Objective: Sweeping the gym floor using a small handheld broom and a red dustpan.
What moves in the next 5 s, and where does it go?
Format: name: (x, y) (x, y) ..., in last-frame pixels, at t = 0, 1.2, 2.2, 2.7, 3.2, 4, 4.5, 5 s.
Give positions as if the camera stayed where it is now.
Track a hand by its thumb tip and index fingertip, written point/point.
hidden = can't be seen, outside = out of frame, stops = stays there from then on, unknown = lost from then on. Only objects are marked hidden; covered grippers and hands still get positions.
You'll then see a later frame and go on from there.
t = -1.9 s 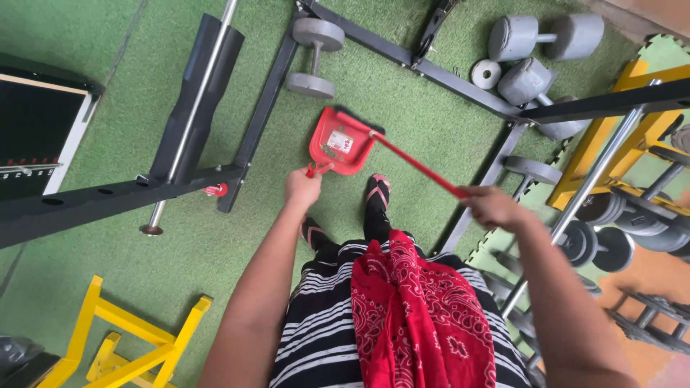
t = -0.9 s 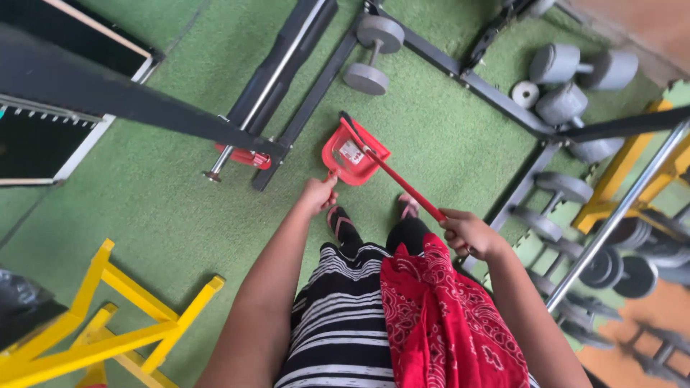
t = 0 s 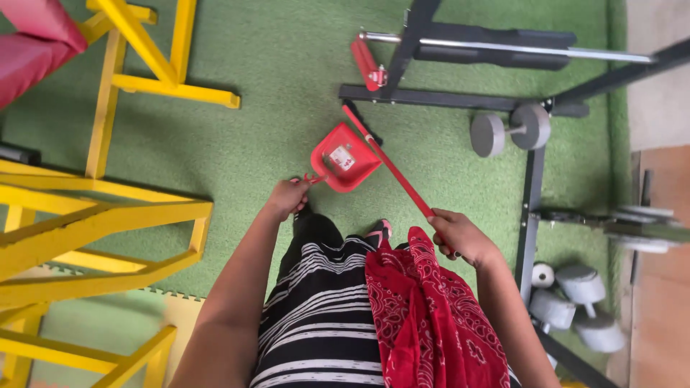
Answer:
red long-handled dustpan: (344, 160) (229, 36) outside outside outside outside outside outside
small red broom with black bristles: (384, 157) outside outside (258, 10) outside outside outside outside
left hand: (309, 183)/(305, 194) (205, 72)/(204, 89) (232, 2)/(231, 20) (219, 14)/(220, 27) outside/(168, 8) outside outside outside
right hand: (432, 219)/(423, 216) (305, 49)/(304, 49) (325, 23)/(326, 28) (276, 57)/(279, 58) outside outside outside outside

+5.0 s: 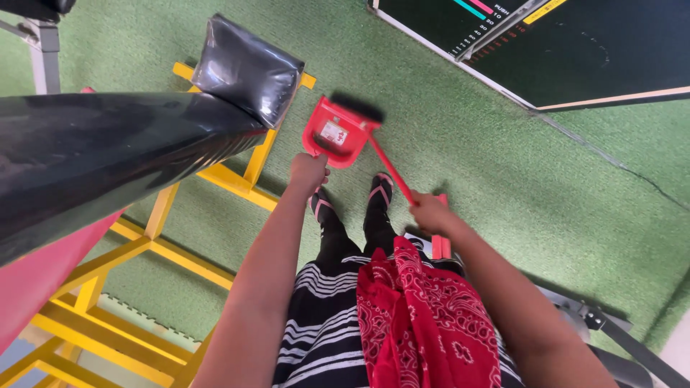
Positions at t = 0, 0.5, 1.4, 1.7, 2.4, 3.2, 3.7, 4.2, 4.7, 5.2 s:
red long-handled dustpan: (335, 134) (328, 135) (323, 137) (320, 138) (314, 143) (298, 152) (309, 123) (318, 102) (320, 105) (319, 134)
small red broom with black bristles: (379, 151) (410, 118) (369, 142) (381, 151) (360, 167) (332, 169) (388, 60) (371, 110) (372, 56) (358, 159)
left hand: (325, 156)/(323, 166) (320, 157)/(320, 166) (320, 156)/(321, 163) (317, 156)/(319, 166) (306, 163)/(305, 173) (276, 175)/(277, 180) (278, 157)/(283, 162) (310, 138)/(311, 145) (309, 145)/(308, 156) (293, 166)/(292, 176)
right hand: (412, 209)/(407, 195) (415, 179)/(414, 173) (394, 209)/(394, 193) (449, 218)/(444, 198) (414, 225)/(413, 210) (365, 228)/(363, 212) (423, 121)/(424, 122) (433, 154)/(424, 136) (396, 117)/(393, 112) (404, 227)/(404, 206)

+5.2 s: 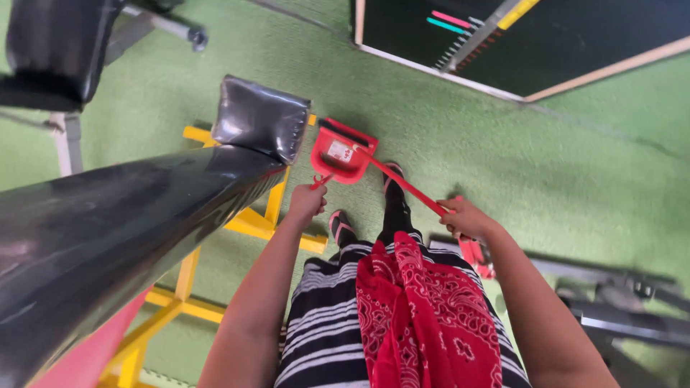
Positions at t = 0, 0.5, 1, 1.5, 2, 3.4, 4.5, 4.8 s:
red long-handled dustpan: (342, 153) (419, 156) (477, 130) (471, 108) (450, 96) (507, 103) (575, 136) (599, 143)
small red broom with black bristles: (383, 168) (495, 196) (592, 214) (524, 162) (509, 145) (541, 170) (610, 232) (651, 252)
left hand: (324, 188)/(324, 197) (377, 170)/(369, 177) (426, 138)/(420, 140) (438, 107)/(421, 110) (406, 77)/(395, 81) (369, 78)/(389, 66) (502, 112)/(499, 111) (549, 129)/(542, 126)
right hand: (442, 221)/(436, 203) (505, 270)/(497, 267) (578, 247)/(570, 248) (486, 196)/(487, 194) (501, 217)/(499, 209) (492, 219)/(490, 218) (570, 263)/(570, 261) (601, 268)/(598, 266)

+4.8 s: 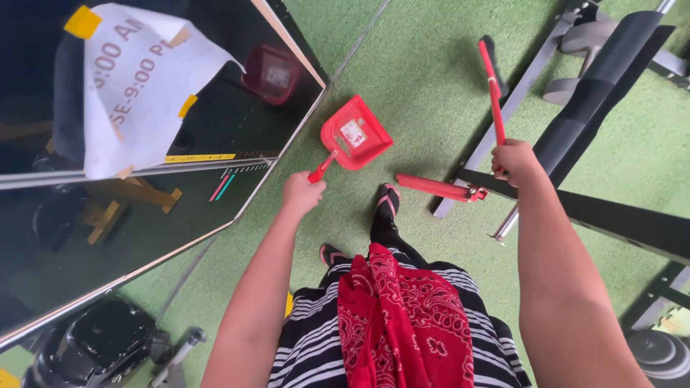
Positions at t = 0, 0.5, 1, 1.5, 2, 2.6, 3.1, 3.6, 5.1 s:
red long-handled dustpan: (354, 134) (360, 126) (352, 125) (345, 123) (354, 83) (388, 19) (390, 5) (383, 11) (373, 23)
small red broom with black bristles: (495, 95) (389, 153) (466, 128) (349, 142) (403, 78) outside (429, 1) outside (423, 19)
left hand: (323, 184)/(320, 184) (342, 148)/(336, 159) (334, 142)/(325, 151) (324, 138)/(320, 143) (328, 99)/(332, 104) (359, 53)/(358, 61) (362, 39)/(359, 49) (366, 36)/(356, 49) (352, 42)/(352, 51)
right hand: (492, 151)/(490, 149) (424, 219)/(421, 202) (450, 185)/(448, 183) (369, 217)/(370, 202) (399, 155)/(396, 148) (544, 6)/(540, 7) (454, 84)/(453, 71) (517, 10)/(510, 7) (483, 84)/(474, 75)

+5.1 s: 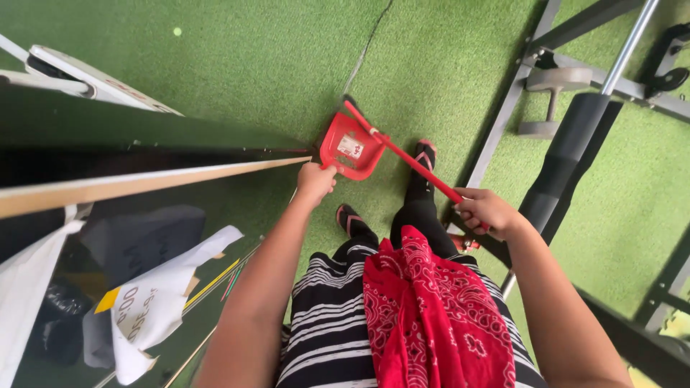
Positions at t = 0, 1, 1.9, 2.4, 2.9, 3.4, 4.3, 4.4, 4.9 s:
red long-handled dustpan: (350, 148) (439, 25) (430, 39) (393, 41) (321, 9) outside (267, 2) (264, 3) (256, 6)
small red broom with black bristles: (396, 149) (495, 7) (483, 50) (436, 31) outside outside outside outside outside
left hand: (334, 167)/(334, 173) (422, 54)/(400, 53) (424, 65)/(420, 75) (371, 74)/(368, 87) (307, 46)/(310, 67) (274, 25)/(277, 36) (258, 17)/(260, 33) (257, 19)/(261, 34) (251, 15)/(253, 32)
right hand: (459, 208)/(449, 192) (510, 83)/(505, 77) (495, 120)/(491, 116) (477, 106)/(468, 98) (426, 22)/(418, 19) outside outside outside outside

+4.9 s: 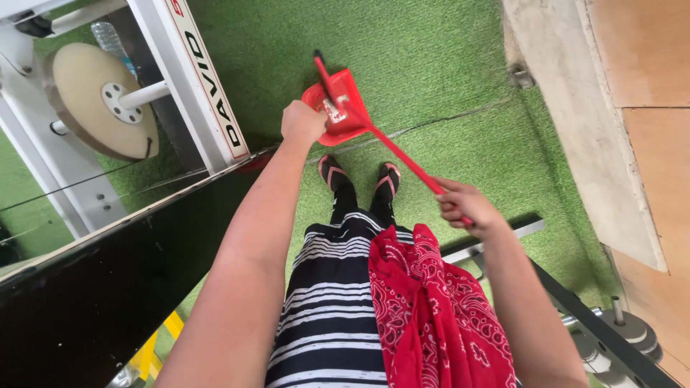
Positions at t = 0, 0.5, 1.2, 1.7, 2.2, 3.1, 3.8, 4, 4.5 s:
red long-handled dustpan: (335, 109) (336, 110) (336, 110) (338, 110) (336, 112) (323, 57) (305, 42) (296, 38) (249, 6)
small red broom with black bristles: (373, 129) (429, 108) (446, 102) (468, 96) (358, 125) outside (347, 47) (359, 18) outside
left hand: (326, 113)/(315, 124) (326, 115)/(319, 125) (326, 115)/(319, 126) (326, 116)/(316, 128) (324, 111)/(318, 124) (273, 92)/(271, 116) (292, 70)/(280, 86) (274, 59)/(261, 72) (222, 30)/(211, 37)
right hand: (440, 198)/(430, 178) (439, 174)/(434, 162) (453, 163)/(454, 147) (475, 184)/(480, 157) (378, 202)/(375, 188) (516, 24)/(503, 18) (392, 110)/(386, 102) (444, 43)/(427, 41) outside

